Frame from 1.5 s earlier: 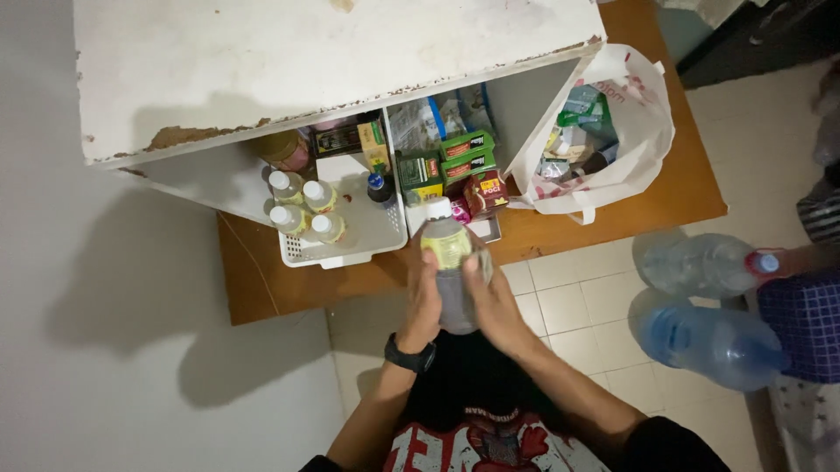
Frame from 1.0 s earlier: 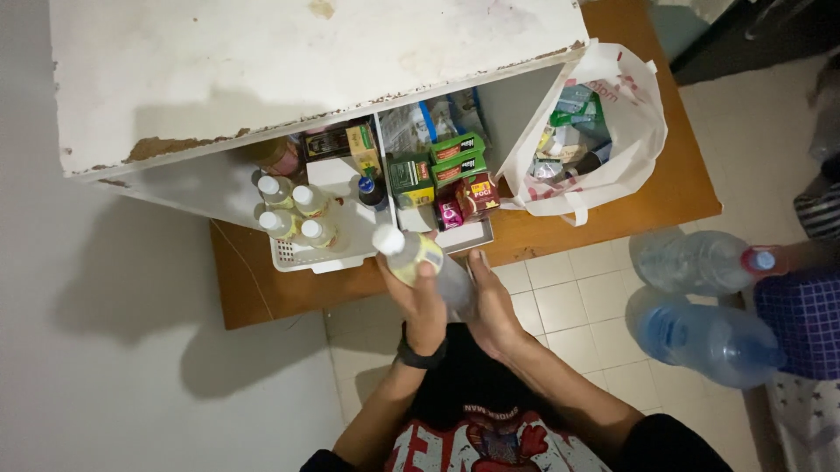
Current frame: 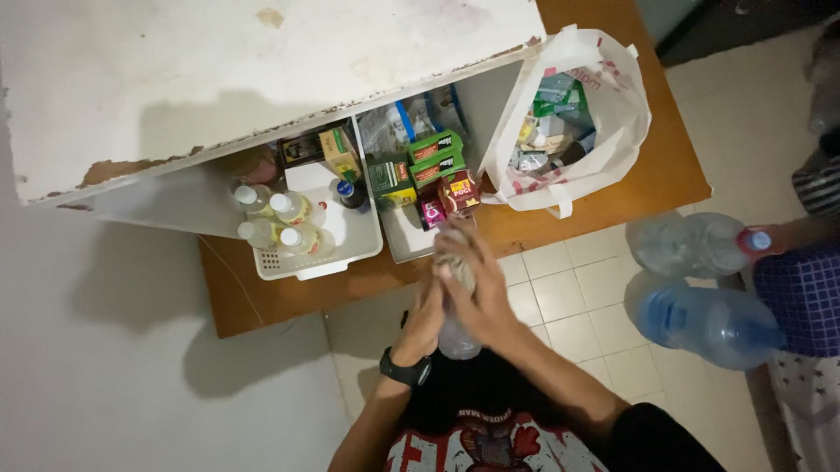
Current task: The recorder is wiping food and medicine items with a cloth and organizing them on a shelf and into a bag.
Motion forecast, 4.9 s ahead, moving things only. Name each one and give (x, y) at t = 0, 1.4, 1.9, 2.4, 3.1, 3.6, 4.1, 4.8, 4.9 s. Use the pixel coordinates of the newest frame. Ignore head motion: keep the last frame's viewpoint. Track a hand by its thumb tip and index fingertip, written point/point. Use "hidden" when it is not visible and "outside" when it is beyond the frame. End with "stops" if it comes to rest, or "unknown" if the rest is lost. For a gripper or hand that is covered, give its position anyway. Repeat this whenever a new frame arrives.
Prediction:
clear bottle with yellow label and white cap: (455, 299) (439, 266) (413, 277) (350, 269) (320, 219) (322, 208) stops
small grey wiping cloth: (454, 266) (491, 285) (499, 213) (497, 223) stops
left hand: (437, 269)/(445, 247) (454, 270)/(404, 252) (431, 280)/(390, 271) (365, 271)/(324, 259) (295, 254)/(270, 243) (291, 252)/(265, 238) (280, 262)/(272, 257) (540, 197)/(540, 187) (555, 172)/(562, 149)
right hand: (444, 269)/(437, 244) (493, 279)/(472, 286) (495, 237)/(497, 212) (384, 279)/(381, 252) (301, 230)/(325, 206) (311, 225)/(329, 205) (324, 231)/(339, 208) (586, 158)/(579, 146) (576, 150)/(570, 135)

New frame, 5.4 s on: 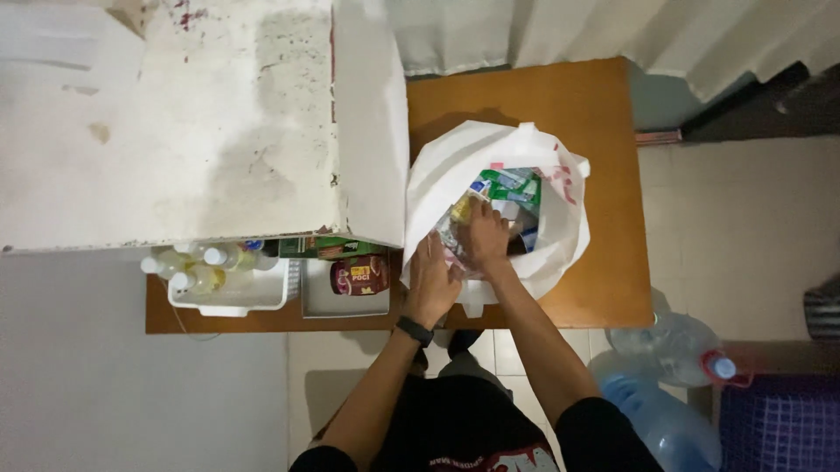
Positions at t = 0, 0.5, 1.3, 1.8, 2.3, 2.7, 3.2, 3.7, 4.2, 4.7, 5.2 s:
clear bottle with yellow label and white cap: (463, 211) (469, 209) (296, 394) (257, 418) (282, 415) (304, 460) (272, 417) (252, 402) (273, 444) (257, 444) (211, 430)
small grey wiping cloth: (413, 307) (413, 307) (413, 307) (412, 295) (298, 405) (346, 377) (305, 399) (274, 417) (325, 385) (326, 360) (311, 387)
left hand: (455, 267)/(432, 231) (463, 271)/(439, 230) (313, 390)/(318, 341) (270, 402)/(286, 359) (298, 401)/(318, 368) (320, 399)/(354, 422) (271, 392)/(325, 359) (251, 372)/(299, 354) (298, 418)/(324, 375) (275, 407)/(319, 372) (256, 426)/(239, 371)
right hand: (455, 229)/(473, 198) (475, 223)/(490, 200) (412, 358)/(416, 354) (394, 319)/(405, 309) (284, 438)/(300, 422) (334, 385)/(333, 365) (284, 427)/(307, 380) (260, 445)/(269, 409) (306, 387)/(316, 373) (312, 381)/(323, 351) (302, 391)/(284, 374)

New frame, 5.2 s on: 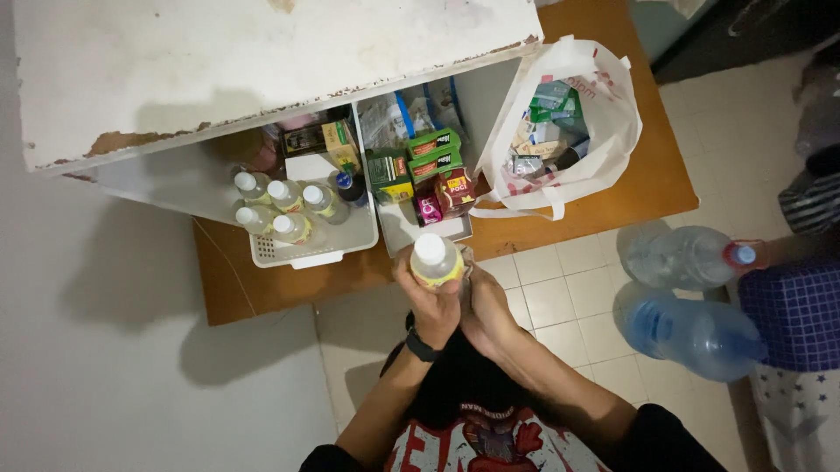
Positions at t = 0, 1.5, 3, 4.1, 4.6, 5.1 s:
clear bottle with yellow label and white cap: (438, 269) (428, 248) (463, 296) (415, 258) (438, 256) (428, 277)
small grey wiping cloth: (466, 269) (431, 256) (492, 246) (465, 286) (519, 250) (505, 228)
left hand: (455, 281)/(413, 249) (411, 274)/(420, 231) (437, 271)/(476, 306) (404, 262)/(432, 248) (470, 254)/(438, 240) (458, 270)/(426, 264)
right hand: (470, 262)/(440, 259) (434, 263)/(446, 216) (480, 236)/(474, 216) (464, 286)/(465, 255) (529, 248)/(526, 231) (502, 246)/(506, 223)

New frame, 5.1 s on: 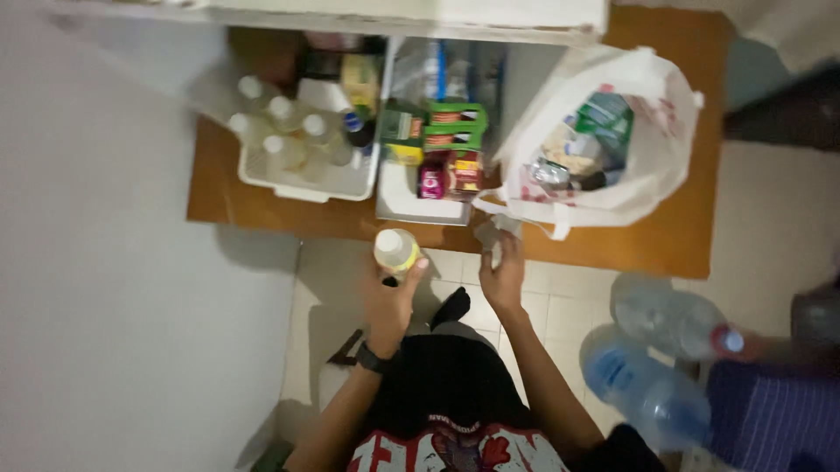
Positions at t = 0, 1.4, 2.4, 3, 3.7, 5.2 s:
clear bottle with yellow label and white cap: (398, 256) (325, 168) (342, 178) stops
left hand: (423, 261)/(395, 243) (257, 152)/(247, 122) (241, 167)/(236, 149) (471, 222)/(477, 210) (555, 220)/(565, 209) (365, 260)/(369, 241)
right hand: (484, 251)/(497, 229) (276, 166)/(307, 137) (284, 187)/(317, 148) (552, 210)/(548, 178) (597, 176)/(595, 170) (439, 245)/(446, 236)

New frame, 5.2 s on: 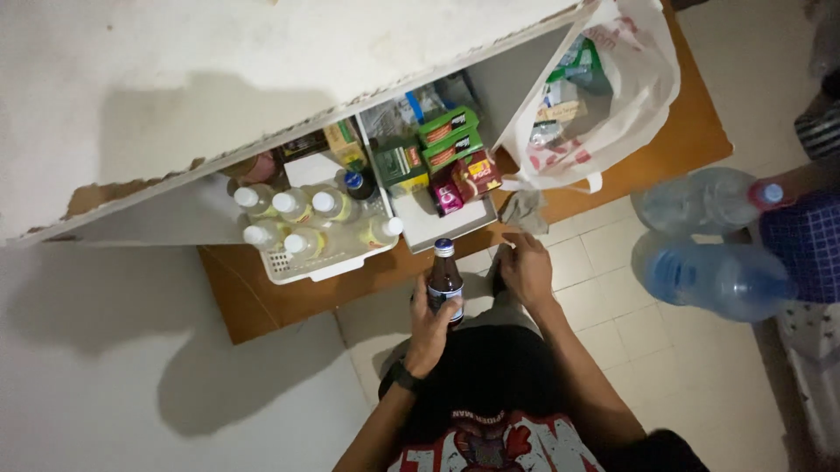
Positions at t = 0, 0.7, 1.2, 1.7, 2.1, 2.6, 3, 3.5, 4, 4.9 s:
brown glass bottle with blue label and cap: (445, 283) (449, 299) (488, 277) (466, 280) (503, 319) (479, 283) (468, 294) (454, 275) (471, 257) (497, 291)
small grey wiping cloth: (524, 211) (522, 249) (506, 270) (515, 291) (505, 269) (504, 250) (470, 264) (490, 265) (492, 241) (516, 233)
left hand: (458, 297)/(446, 276) (434, 291)/(452, 293) (482, 277)/(487, 278) (438, 268)/(473, 263) (507, 323)/(506, 298) (458, 281)/(469, 258) (451, 273)/(466, 253) (482, 279)/(436, 253) (482, 261)/(474, 243) (489, 262)/(498, 255)
right hand: (505, 246)/(506, 234) (520, 250)/(520, 239) (510, 289)/(509, 260) (523, 298)/(513, 281) (520, 257)/(502, 238) (498, 292)/(487, 263) (480, 314)/(474, 293) (503, 282)/(489, 273) (501, 276)/(501, 252) (524, 234)/(513, 219)

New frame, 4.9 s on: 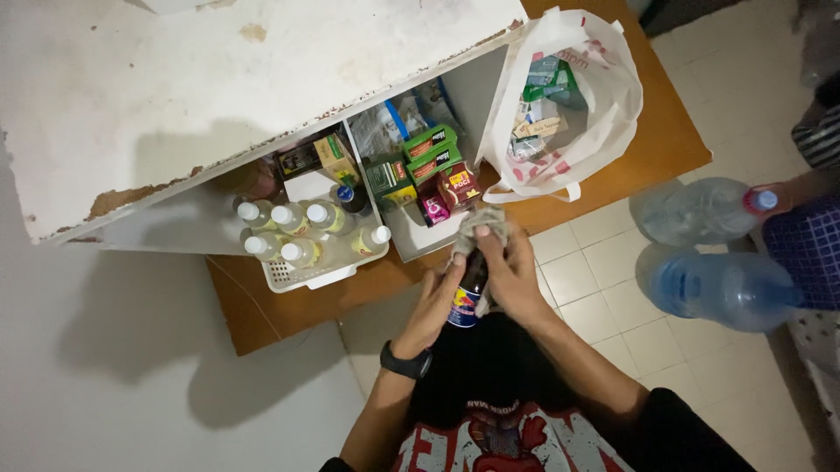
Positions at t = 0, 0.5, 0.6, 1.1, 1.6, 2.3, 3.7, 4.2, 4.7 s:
brown glass bottle with blue label and cap: (469, 287) (488, 274) (487, 278) (478, 286) (459, 272) (432, 250) (441, 258) (506, 279) (495, 264)
small grey wiping cloth: (482, 232) (504, 229) (502, 234) (494, 239) (462, 239) (470, 263) (483, 275) (533, 239) (532, 249)
left hand: (457, 259)/(470, 255) (494, 282)/(488, 261) (495, 286)/(488, 263) (482, 266)/(484, 256) (442, 257)/(457, 237) (449, 255)/(419, 231) (442, 257)/(435, 235) (515, 280)/(512, 268) (509, 268)/(487, 265)
right hand: (483, 229)/(475, 217) (521, 206)/(496, 221) (526, 199)/(495, 215) (499, 240)/(488, 228) (472, 260)/(468, 227) (473, 267)/(455, 257) (476, 274)/(462, 269) (524, 236)/(510, 232) (525, 248)/(512, 229)

